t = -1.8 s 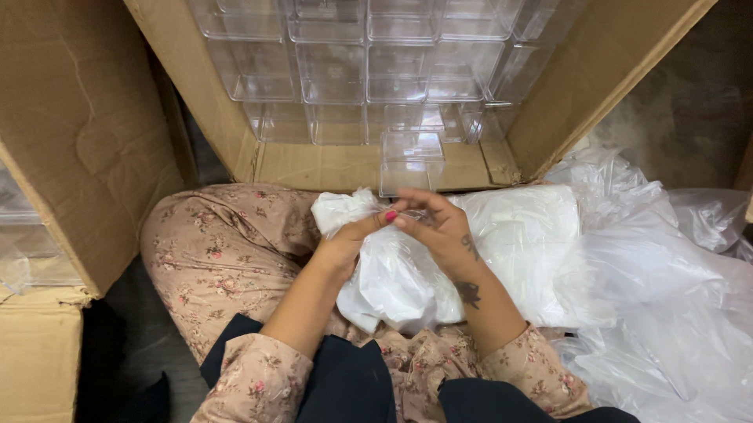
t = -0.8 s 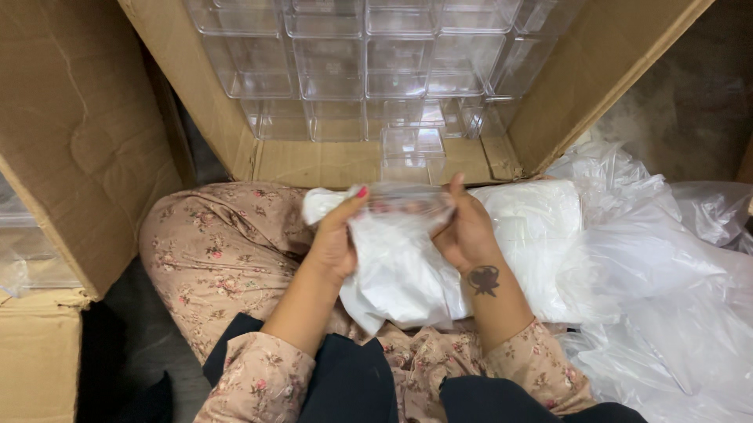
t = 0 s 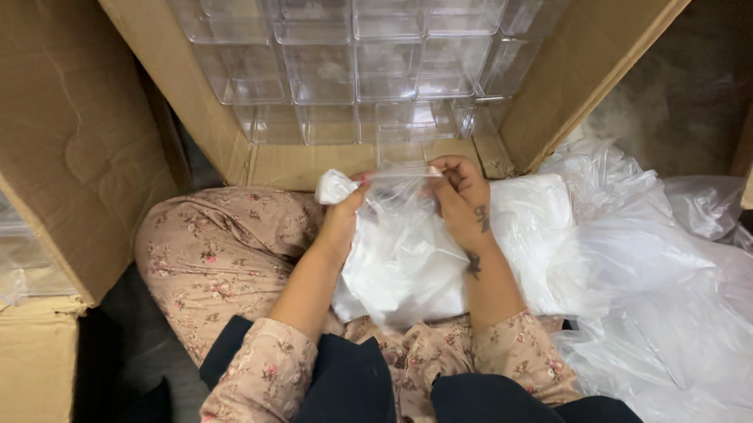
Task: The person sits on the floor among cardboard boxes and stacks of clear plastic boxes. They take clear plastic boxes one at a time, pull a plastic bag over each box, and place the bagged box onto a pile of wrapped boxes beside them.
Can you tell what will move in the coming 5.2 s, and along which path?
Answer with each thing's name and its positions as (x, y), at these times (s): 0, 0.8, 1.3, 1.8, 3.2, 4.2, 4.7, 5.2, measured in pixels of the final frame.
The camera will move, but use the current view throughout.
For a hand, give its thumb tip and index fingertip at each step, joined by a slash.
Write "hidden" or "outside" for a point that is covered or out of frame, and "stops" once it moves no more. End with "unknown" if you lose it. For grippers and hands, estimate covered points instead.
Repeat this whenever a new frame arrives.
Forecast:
bunch of white plastic bags: (388, 258) (390, 251) (391, 252) (380, 259) (376, 255) (376, 250) (366, 263) (209, 255)
thin clear plastic bag: (406, 223) (533, 239) (663, 256) (663, 256) hidden hidden hidden hidden
thin clear plastic bag: hidden hidden hidden (399, 229) (407, 240) (388, 219) (386, 230) (650, 154)
left hand: (368, 176)/(372, 168) (389, 189)/(405, 178) (407, 194)/(410, 185) (376, 187)/(374, 175) (369, 177)/(363, 174) (347, 160)/(372, 147) (366, 168)/(362, 164) (108, 173)/(111, 166)

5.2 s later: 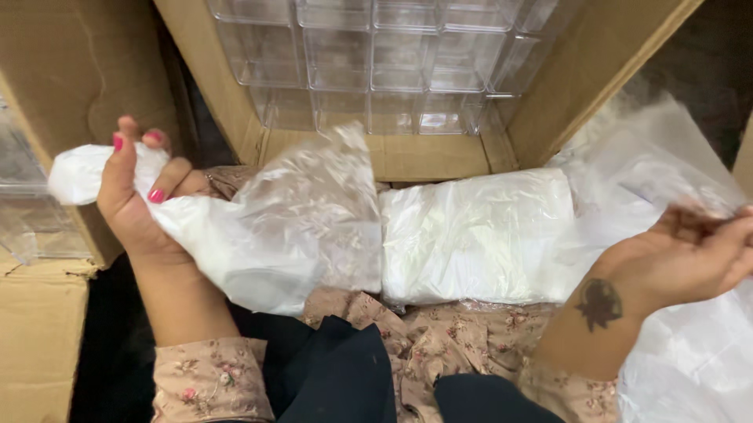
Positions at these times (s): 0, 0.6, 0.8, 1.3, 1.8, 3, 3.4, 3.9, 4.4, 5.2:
bunch of white plastic bags: (218, 235) (295, 263) (309, 273) (337, 316) (332, 313) outside outside outside (312, 176) (277, 12)
thin clear plastic bag: (653, 165) (669, 149) stops
stack of clear plastic boxes: hidden hidden hidden hidden hidden outside outside outside (380, 74) (394, 83)
left hand: (125, 146)/(129, 139) (263, 175)/(271, 165) (290, 188)/(298, 184) (340, 285)/(353, 258) (357, 284)/(356, 230) unknown
right hand: (752, 225)/(740, 212) (380, 275)/(370, 245) (371, 281)/(372, 220) (448, 193)/(484, 157) (392, 237)/(391, 206) outside outside outside (521, 74)/(542, 67) outside

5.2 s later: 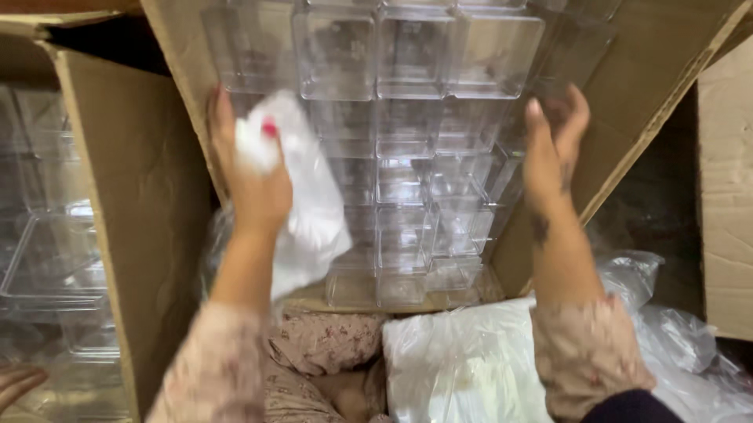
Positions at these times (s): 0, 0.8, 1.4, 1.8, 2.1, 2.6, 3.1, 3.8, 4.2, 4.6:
bunch of white plastic bags: (300, 194) (306, 155) (320, 190) (319, 188) (311, 181) (310, 177) (307, 181) (309, 193) (278, 205) (252, 357)
stack of clear plastic boxes: (376, 53) (379, 55) (392, 83) (379, 78) (386, 95) (382, 117) (383, 155) (385, 174) (380, 193) (380, 193)
left hand: (273, 122)/(222, 91) (239, 49)/(244, 69) (248, 108)/(251, 104) (273, 97)/(259, 94) (270, 86)/(255, 75) (269, 82)/(267, 98) (266, 99)/(261, 102) (269, 126)/(259, 114) (253, 183)/(231, 180) (277, 328)/(253, 316)
right hand: (534, 110)/(573, 89) (513, 65)/(520, 64) (522, 105)/(559, 89) (513, 102)/(546, 91) (504, 116)/(536, 85) (443, 146)/(514, 85) (428, 128)/(504, 61) (497, 184)/(510, 150) (452, 177)/(466, 137) (438, 183)/(438, 175)

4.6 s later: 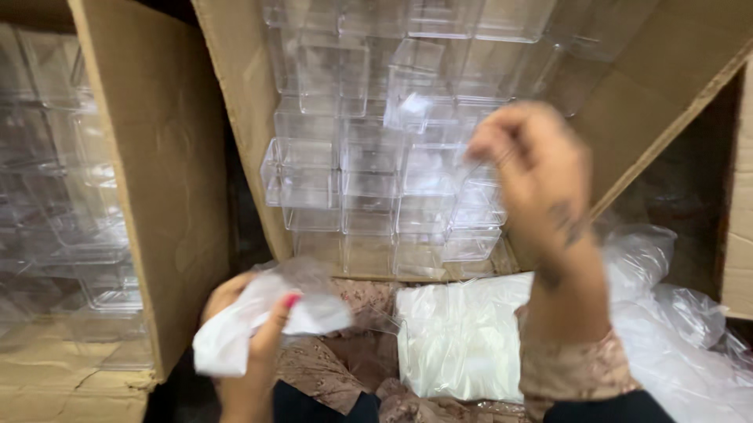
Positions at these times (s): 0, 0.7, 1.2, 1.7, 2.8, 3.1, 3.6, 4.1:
bunch of white plastic bags: (268, 317) (334, 343) (283, 252) (231, 231) (298, 338) (223, 363) (261, 359) (318, 355)
clear plastic box: (412, 85) (434, 73) (468, 276) (468, 290) (410, 291) stops
clear plastic box: hidden hidden hidden hidden (426, 402) (197, 289) (288, 294) (309, 290)
left hand: (293, 290)/(269, 277) (333, 300)/(325, 291) (293, 177)/(303, 153) (327, 222)/(323, 186) outside/(405, 325) (194, 380)/(216, 282) (255, 362)/(246, 272) (235, 331)/(269, 275)
right hand: (468, 147)/(469, 138) (440, 77)/(469, 37) (491, 291)/(492, 252) (501, 268)/(486, 261) (432, 285)/(428, 265) (407, 338)/(368, 319) (434, 330)/(407, 314) (399, 351)/(395, 326)

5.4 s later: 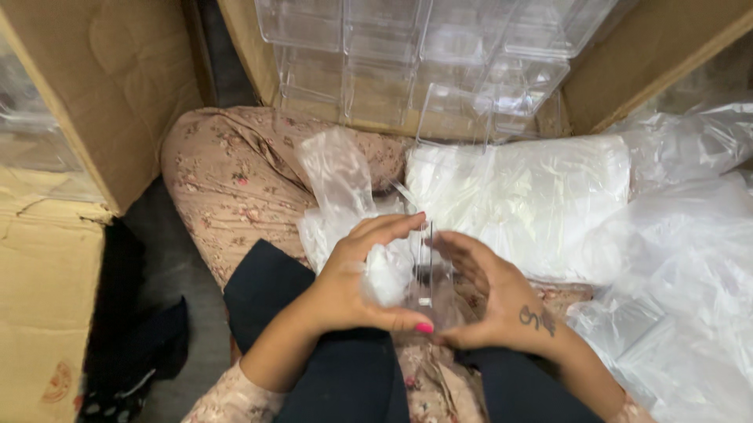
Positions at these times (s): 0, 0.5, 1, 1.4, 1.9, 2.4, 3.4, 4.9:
bunch of white plastic bags: (347, 241) (348, 242) (347, 237) (352, 255) (360, 258) (367, 266) (242, 207) (283, 255)
clear plastic box: (402, 273) (399, 268) (397, 256) (405, 269) (419, 276) (421, 280) (311, 100) hidden
clear plastic lid: (442, 282) (439, 281) (434, 260) (435, 277) (448, 278) (448, 285) (403, 209) (403, 231)
left hand: (420, 328)/(420, 220) (421, 321)/(415, 219) (423, 294)/(405, 223) (422, 319)/(404, 232) (434, 338)/(419, 242) (439, 347)/(419, 255) (300, 151)/(308, 130) (364, 249)/(370, 220)
right hand: (443, 338)/(441, 233) (439, 337)/(437, 234) (428, 321)/(440, 204) (434, 341)/(440, 228) (445, 350)/(458, 247) (445, 352)/(448, 253) (407, 209)/(408, 182) (402, 259)/(388, 193)

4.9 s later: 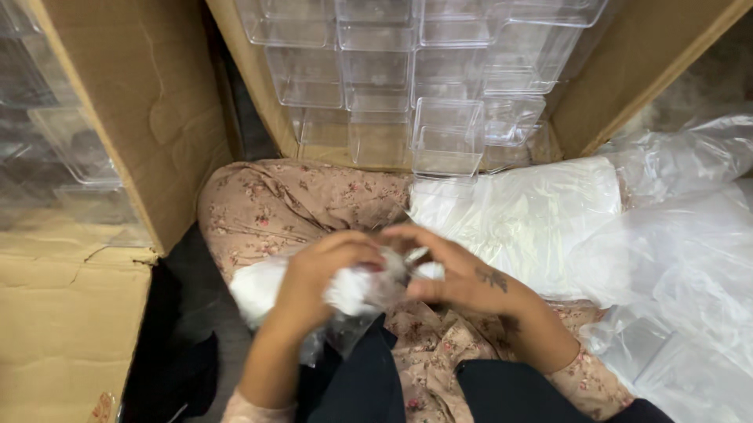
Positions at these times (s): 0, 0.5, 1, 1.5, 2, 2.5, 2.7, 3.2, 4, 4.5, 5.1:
bunch of white plastic bags: (300, 288) (296, 215) (299, 200) (285, 302) (289, 294) (324, 280) (323, 278) (327, 274) (319, 273) (323, 275) (328, 281)
clear plastic lid: (406, 261) (452, 246) (442, 248) (435, 240) (424, 251) (512, 233) (481, 251) (456, 272) (471, 281) (478, 286) (508, 253)
clear plastic box: hidden hidden hidden hidden (377, 260) (431, 254) (422, 261) (426, 270) (445, 281) (448, 283) (465, 252)
left hand: (372, 280)/(375, 252) (351, 178)/(350, 115) (351, 145)/(352, 109) (397, 276)/(362, 221) (383, 236)/(390, 215) (440, 307)/(433, 213) (436, 315)/(431, 213) (431, 327)/(424, 216) (437, 338)/(438, 223) (444, 341)/(437, 224) (454, 287)/(442, 238)
right hand: (405, 286)/(391, 228) (431, 295)/(448, 201) (424, 299)/(440, 206) (416, 277)/(438, 180) (428, 281)/(414, 201) (463, 317)/(480, 192) (455, 336)/(463, 206) (436, 331)/(455, 222) (437, 331)/(465, 225) (436, 327)/(466, 229) (482, 301)/(520, 194)

